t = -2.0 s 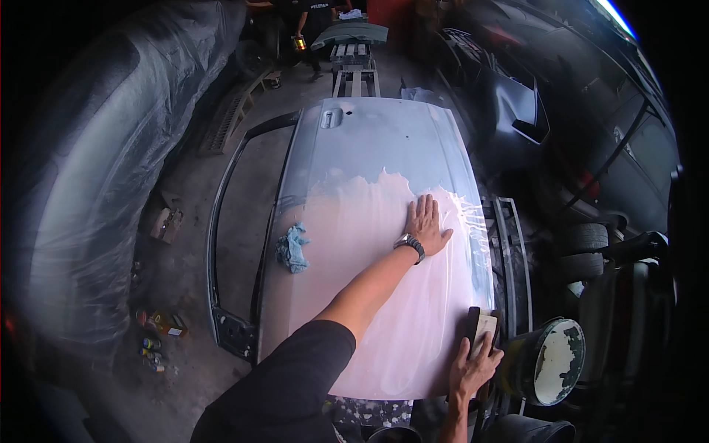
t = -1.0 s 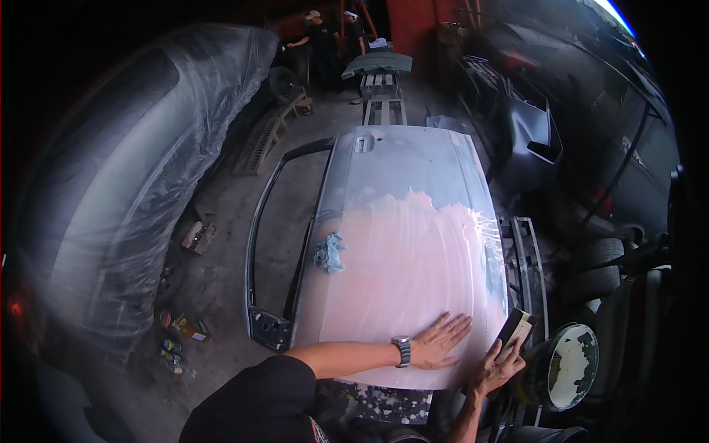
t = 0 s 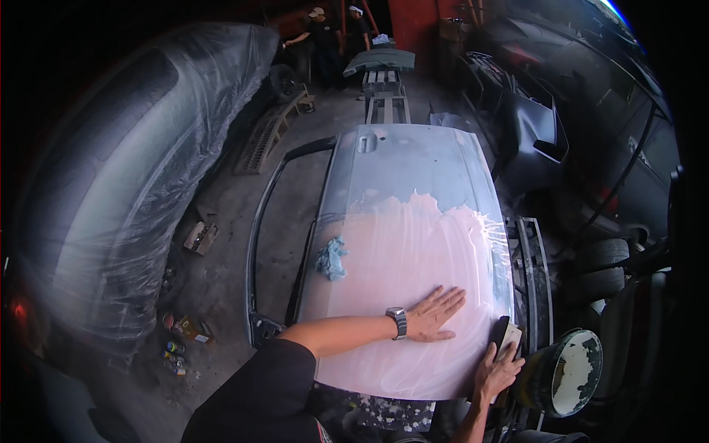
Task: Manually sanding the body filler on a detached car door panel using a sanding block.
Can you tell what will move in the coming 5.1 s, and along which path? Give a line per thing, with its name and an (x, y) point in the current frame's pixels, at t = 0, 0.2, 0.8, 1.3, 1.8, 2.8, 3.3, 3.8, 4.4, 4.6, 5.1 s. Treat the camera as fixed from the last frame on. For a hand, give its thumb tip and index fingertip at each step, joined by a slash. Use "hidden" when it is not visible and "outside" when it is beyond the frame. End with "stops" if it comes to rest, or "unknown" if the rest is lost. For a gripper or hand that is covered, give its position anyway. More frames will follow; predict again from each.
wooden sanding block: (505, 344) (505, 346) (502, 342) (491, 350) (460, 343) (442, 306) (449, 282) (444, 290) (431, 298) (416, 322) (394, 327)
crumpled blue rag: (331, 258) (331, 258) (331, 258) (331, 258) (331, 258) (421, 277) (347, 244) (348, 242) (342, 240) stops
left hand: (451, 335)/(460, 298) (452, 270)/(443, 237) (431, 273)/(415, 242) (414, 369)/(408, 329) (360, 315)/(349, 275) (437, 279)/(438, 269) (362, 250)/(355, 235) (366, 247)/(360, 232) (361, 250)/(356, 235) stops
right hand: (495, 349)/(516, 345) (495, 350)/(517, 347) (488, 343)/(512, 340) (489, 341)/(508, 342) (461, 368)/(467, 333) (428, 300)/(441, 282) (428, 275)/(449, 262) (422, 286)/(446, 272) (413, 296)/(439, 282) (402, 325)/(427, 301) (390, 329)/(396, 300)

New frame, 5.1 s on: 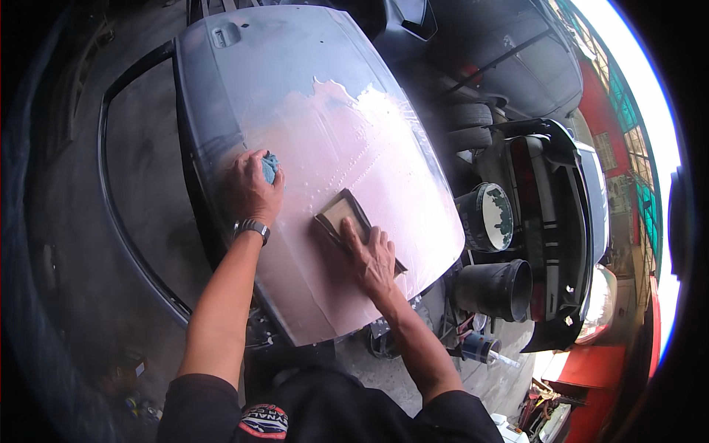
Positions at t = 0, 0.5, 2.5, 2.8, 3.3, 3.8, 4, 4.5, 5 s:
wooden sanding block: (359, 237) (360, 242) (381, 189) (399, 157) (396, 179) (386, 195) (401, 161) (405, 162) (374, 241)
crumpled blue rag: (268, 167) (266, 169) (282, 169) (293, 155) (281, 166) (274, 169) (285, 165) (283, 169) (275, 169)
left hand: (275, 170)/(264, 154) (279, 169)/(268, 154) (303, 167)/(285, 154) (312, 156)/(293, 137) (298, 167)/(284, 150) (291, 170)/(276, 154) (301, 168)/(288, 150) (297, 170)/(286, 154) (292, 173)/(278, 154)
right hand: (352, 241)/(348, 209) (357, 250)/(345, 219) (377, 192)/(381, 168) (392, 152)/(400, 133) (387, 180)/(401, 154) (374, 203)/(389, 174) (390, 167)/(407, 148) (395, 161)/(409, 143) (351, 242)/(363, 216)

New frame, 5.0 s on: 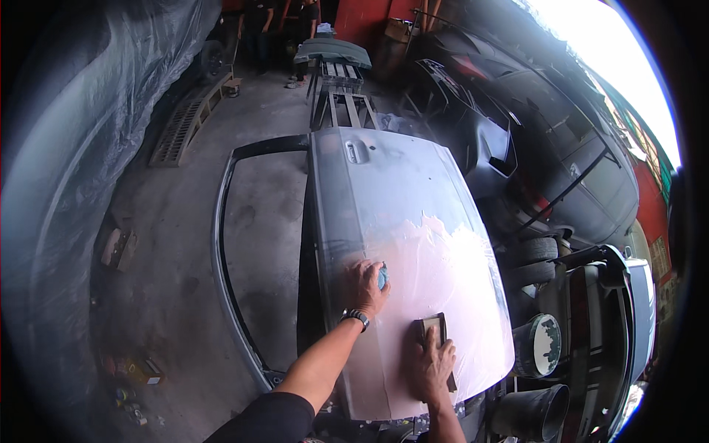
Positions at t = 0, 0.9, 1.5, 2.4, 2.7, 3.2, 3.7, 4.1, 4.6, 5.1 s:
wooden sanding block: (436, 352) (471, 299) (465, 310) (468, 312) (460, 313) (473, 308) (470, 305) (438, 336) (419, 364) (440, 355)
crumpled blue rag: (380, 277) (384, 276) (381, 274) (373, 275) (370, 271) (373, 274) (374, 262) (364, 235) stops
left hand: (387, 284)/(382, 266) (390, 281)/(384, 265) (387, 280)/(383, 264) (378, 280)/(374, 265) (375, 277)/(371, 262) (377, 279)/(374, 264) (380, 260)/(378, 249) (370, 236)/(367, 226) stops
right hand: (418, 349)/(434, 330) (463, 294)/(478, 276) (454, 303)/(468, 287) (452, 313)/(467, 291) (441, 309)/(460, 291) (455, 300)/(473, 286) (457, 291)/(473, 283) (417, 333)/(440, 313) (399, 366)/(422, 342) (417, 355)/(443, 335)

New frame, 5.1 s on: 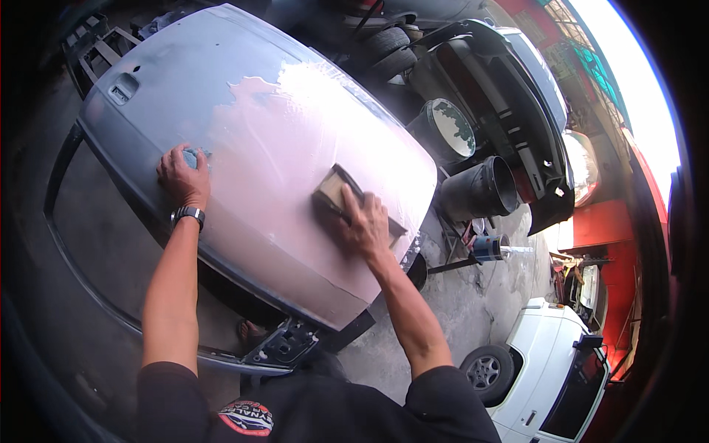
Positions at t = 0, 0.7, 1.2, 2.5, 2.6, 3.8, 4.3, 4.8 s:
wooden sanding block: (359, 207) (375, 254) (381, 200) (325, 189) (328, 173) (322, 132) (304, 165) (291, 193)
crumpled blue rag: (192, 159) (187, 161) (186, 162) (197, 160) (198, 159) (212, 155) (194, 158) (196, 163)
left hand: (197, 154)/(186, 148) (191, 155)/(180, 149) (191, 155)/(180, 149) (199, 157)/(187, 151) (204, 156)/(192, 149) (219, 151)/(204, 145) (204, 153)/(192, 146) (202, 156)/(189, 150)
right hand: (337, 222)/(346, 186) (360, 265)/(363, 232) (361, 215)/(369, 182) (304, 193)/(308, 156) (306, 180)/(312, 143) (303, 127)/(312, 101) (286, 165)/(296, 130) (267, 196)/(276, 155)

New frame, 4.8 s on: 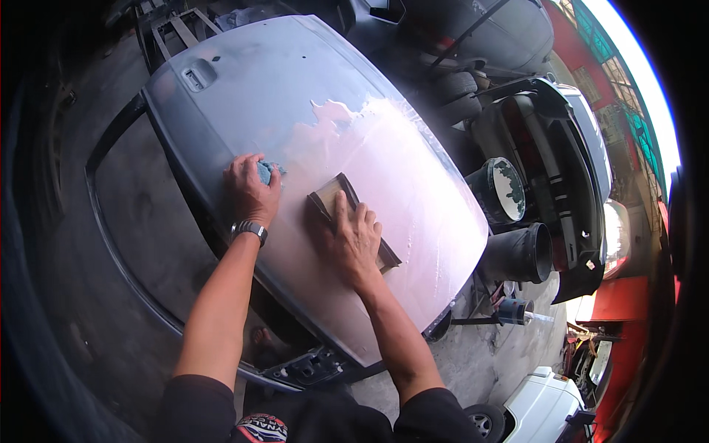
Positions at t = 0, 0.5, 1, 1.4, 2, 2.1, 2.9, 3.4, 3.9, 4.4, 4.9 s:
wooden sanding block: (354, 226) (362, 214) (389, 181) (418, 148) (425, 146) (410, 157) (404, 211) (378, 198) (374, 178) (399, 151) (416, 142)
right hand: (330, 223)/(348, 186) (341, 211)/(358, 178) (362, 181)/(379, 153) (389, 142)/(405, 127) (399, 142)/(412, 124) (388, 160)/(400, 137) (387, 216)/(391, 180) (355, 203)/(367, 172) (348, 175)/(369, 149) (373, 145)/(394, 127) (391, 134)/(408, 120)

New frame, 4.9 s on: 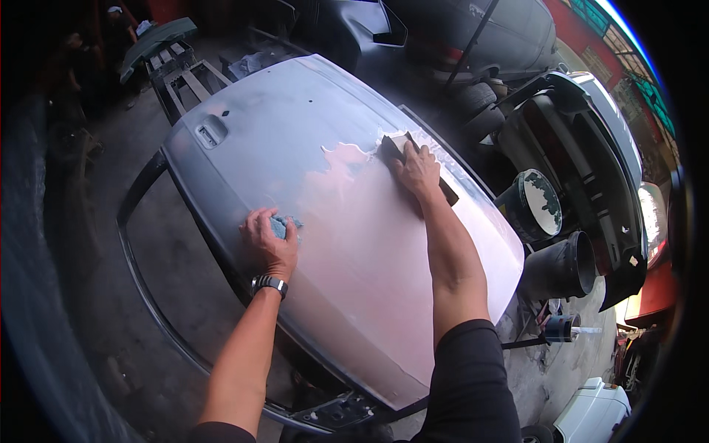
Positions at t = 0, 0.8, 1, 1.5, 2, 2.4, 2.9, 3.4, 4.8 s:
wooden sanding block: (419, 171) (413, 225) (433, 195) (429, 228) (429, 244) (427, 187) (437, 176) (445, 182) (435, 240)
crumpled blue rag: (280, 227) (266, 228) (270, 226) (260, 227) (261, 229) (264, 228) (273, 229) (274, 228) (265, 227)
left hand: (284, 221)/(272, 214) (270, 223)/(258, 216) (276, 221)/(264, 214) (268, 223)/(256, 215) (265, 223)/(253, 216) (268, 223)/(256, 217) (274, 224)/(263, 217) (278, 224)/(266, 216) (271, 223)/(260, 215)
right hand: (392, 168)/(407, 149) (397, 235)/(401, 199) (413, 201)/(420, 173) (413, 237)/(416, 202) (410, 256)/(412, 219) (404, 191)/(410, 170) (410, 172)/(417, 155) (423, 176)/(430, 159) (416, 247)/(417, 215)

